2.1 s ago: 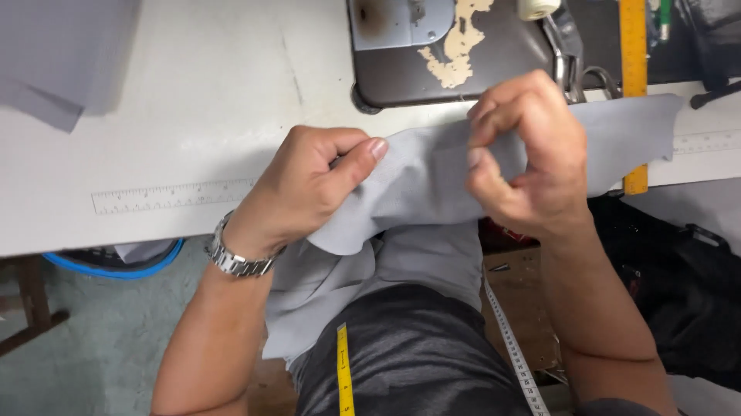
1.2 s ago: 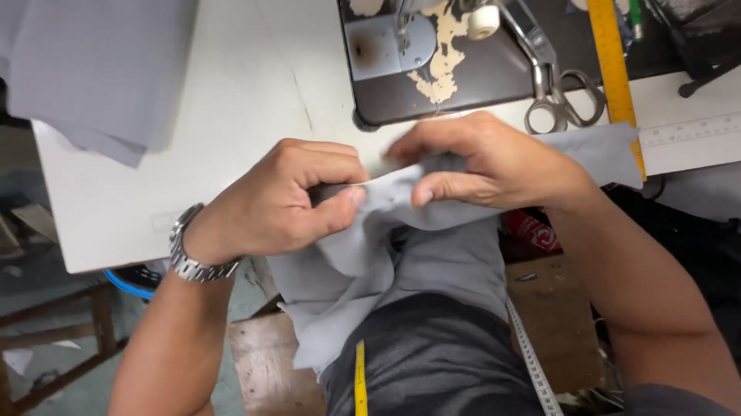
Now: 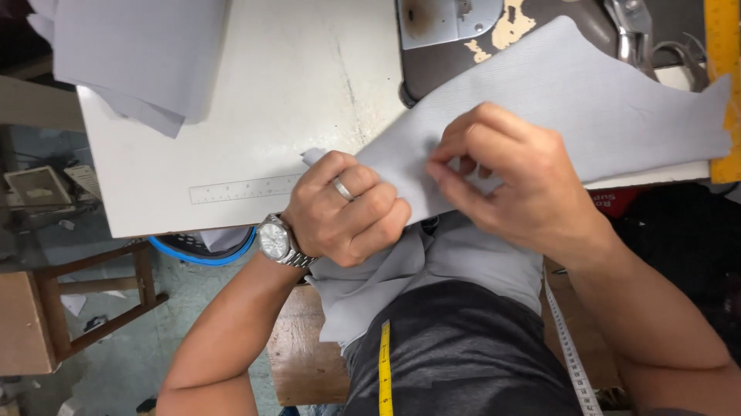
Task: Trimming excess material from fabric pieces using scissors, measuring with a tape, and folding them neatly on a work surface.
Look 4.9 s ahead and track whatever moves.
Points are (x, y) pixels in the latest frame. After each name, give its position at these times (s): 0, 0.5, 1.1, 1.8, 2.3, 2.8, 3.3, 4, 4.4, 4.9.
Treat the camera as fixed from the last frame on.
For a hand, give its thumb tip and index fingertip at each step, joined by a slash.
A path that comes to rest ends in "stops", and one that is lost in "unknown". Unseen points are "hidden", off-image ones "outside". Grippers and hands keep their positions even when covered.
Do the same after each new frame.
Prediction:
light gray fabric piece: (544, 104) (547, 123) (534, 108) (508, 137) (504, 143) (497, 105) (587, 117) (480, 153) (486, 153) (507, 148)
left hand: (391, 208)/(400, 209) (397, 212)/(408, 215) (411, 210)/(414, 212) (371, 202)/(384, 202) (441, 145)/(376, 168) (434, 138)/(378, 166) (439, 140)/(385, 166) (426, 157)/(372, 182) (449, 196)/(413, 194) (423, 184)/(447, 179)
right hand: (428, 179)/(438, 176) (453, 186)/(455, 183) (448, 182)/(451, 190) (518, 178)/(521, 151) (522, 124)/(531, 85) (464, 170)/(481, 161) (489, 149)/(492, 145) (494, 156)/(479, 153) (500, 191)/(494, 160) (530, 226)/(549, 156)

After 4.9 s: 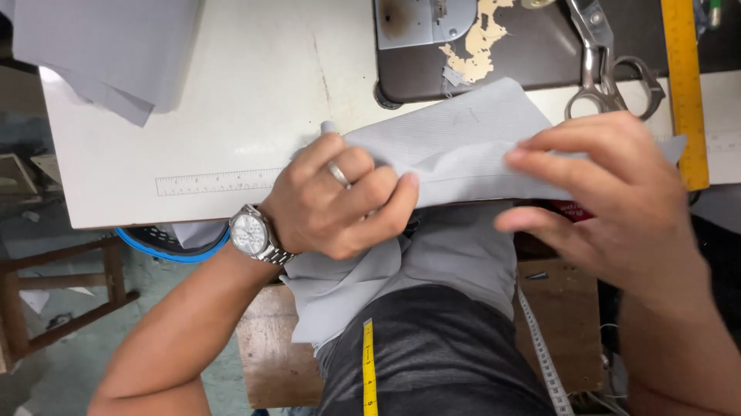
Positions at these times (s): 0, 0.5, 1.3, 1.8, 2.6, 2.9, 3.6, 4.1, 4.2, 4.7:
light gray fabric piece: (469, 150) (443, 149) (441, 228) (474, 293) (437, 284) (440, 279) (450, 280) (471, 256) (463, 252) (456, 282)
left hand: (388, 181)/(412, 178) (387, 205)/(398, 212) (412, 269)/(431, 258) (449, 275)/(435, 284) (439, 255)/(420, 269) (429, 255)/(426, 271) (424, 294)/(428, 279) (454, 272)/(459, 274) (459, 288)/(450, 294) (453, 296)/(443, 298)
right hand: (492, 228)/(511, 161) (449, 173)/(455, 172) (426, 250)/(435, 234) (544, 248)/(535, 242) (453, 267)/(463, 261) (471, 265)/(474, 262) (466, 276)/(466, 272) (497, 310)/(507, 275) (496, 302)/(497, 278) (466, 287)/(472, 289)

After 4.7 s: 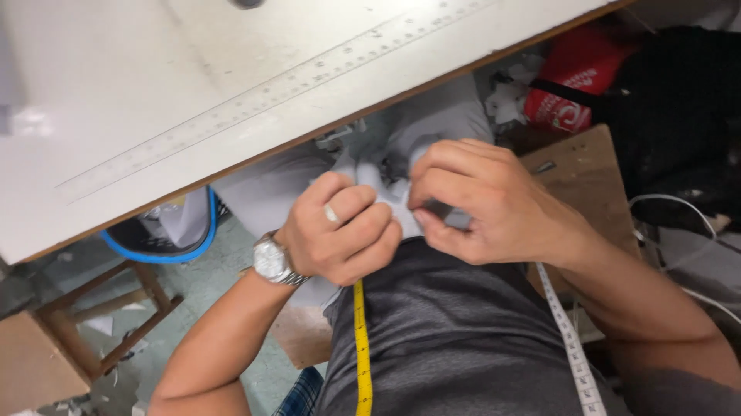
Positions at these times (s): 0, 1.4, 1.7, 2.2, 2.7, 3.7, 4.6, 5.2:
light gray fabric piece: (399, 202) (417, 177) (414, 179) (409, 208) (405, 209) (421, 203) (424, 163) (411, 172)
left hand: (396, 220)/(390, 225) (396, 188)/(387, 204) (384, 194)/(403, 169) (411, 171)/(391, 200) (411, 167)/(397, 200) (415, 177)/(416, 203) (398, 190)/(404, 195) (406, 205)/(400, 220)
right hand: (415, 204)/(421, 205) (454, 185)/(458, 190) (442, 188)/(439, 166) (428, 210)/(428, 178) (422, 181)/(428, 182) (452, 193)/(456, 191) (490, 192)/(484, 174) (420, 202)/(426, 203)

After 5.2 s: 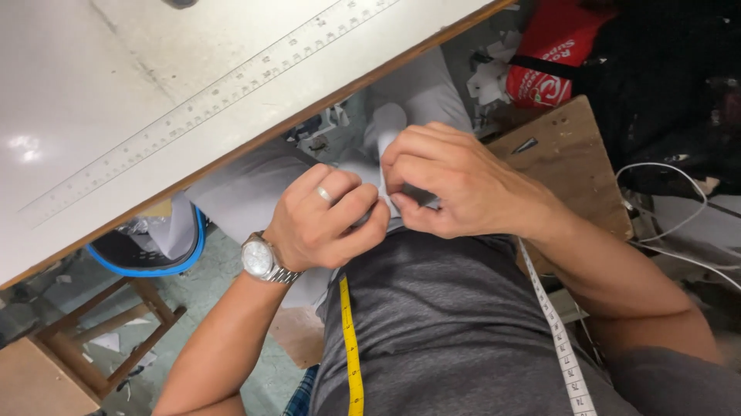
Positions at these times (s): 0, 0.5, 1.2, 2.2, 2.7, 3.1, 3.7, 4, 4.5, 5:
light gray fabric piece: (382, 162) (400, 164) (397, 191) (448, 187) (425, 183) (424, 190) (438, 171) (445, 149) (455, 190) (427, 147)
left hand: (380, 196)/(375, 211) (382, 190)/(381, 210) (359, 171)/(374, 130) (425, 177)/(432, 195) (421, 152)/(382, 177) (430, 151)/(390, 179) (426, 152)/(426, 184) (424, 158)/(417, 184) (446, 198)/(418, 181) (408, 190)/(396, 210)
right hand: (395, 191)/(401, 191) (416, 205)/(407, 169) (434, 203)/(428, 169) (469, 164)/(467, 145) (438, 221)/(460, 205) (453, 168)/(460, 171) (471, 172)/(470, 169) (495, 132)/(497, 128) (464, 178)/(468, 165) (448, 197)/(449, 183)

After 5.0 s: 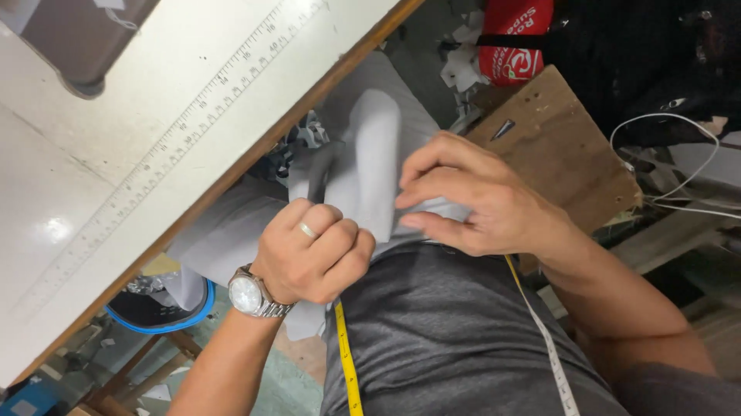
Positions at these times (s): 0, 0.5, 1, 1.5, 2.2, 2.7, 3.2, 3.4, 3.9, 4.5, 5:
light gray fabric piece: (373, 173) (366, 185) (402, 180) (398, 190) (416, 226) (427, 188) (389, 203) (396, 198) (399, 207) (412, 227) (399, 227)
left hand: (362, 221)/(355, 243) (384, 233)/(366, 256) (391, 222)/(367, 253) (352, 225)/(352, 234) (381, 234)/(358, 239) (398, 189)/(404, 202) (379, 171)/(352, 208) (382, 171)/(349, 211) (393, 195)/(407, 209) (408, 203)/(398, 227) (351, 231)/(362, 230)
right hand: (405, 220)/(404, 205) (398, 214)/(406, 216) (424, 242)/(403, 200) (425, 203)/(416, 206) (465, 207)/(455, 198) (467, 162)/(476, 162) (413, 217)/(405, 185) (412, 210)/(428, 198) (440, 214)/(438, 210) (449, 204)/(454, 207) (448, 255)/(443, 231)

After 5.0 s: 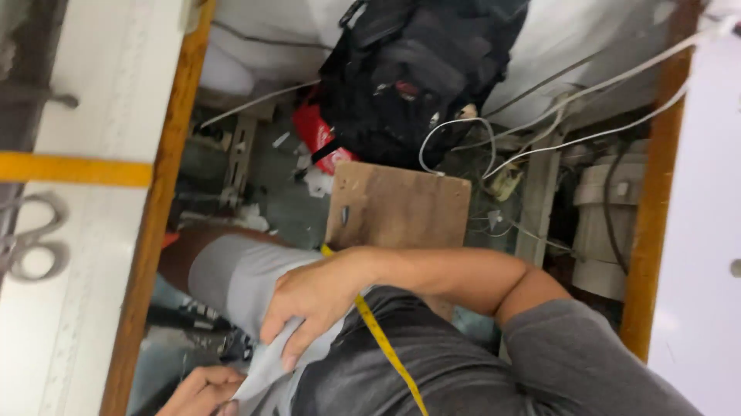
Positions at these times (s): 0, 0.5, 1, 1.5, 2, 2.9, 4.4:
light gray fabric piece: (266, 367) (272, 322) (244, 330) (196, 370) (200, 364) (292, 359) (274, 353)
left hand: (239, 398)/(258, 385) (243, 338)/(243, 332) (275, 336)/(279, 334) (257, 363)/(271, 363) (259, 361)/(274, 358) (251, 379)/(260, 372) (246, 333)/(259, 349)
right hand: (290, 368)/(292, 346) (296, 309)/(295, 292) (309, 271)/(321, 258) (278, 339)/(278, 335) (272, 335)/(276, 329) (278, 321)/(272, 323) (278, 316)/(275, 314)

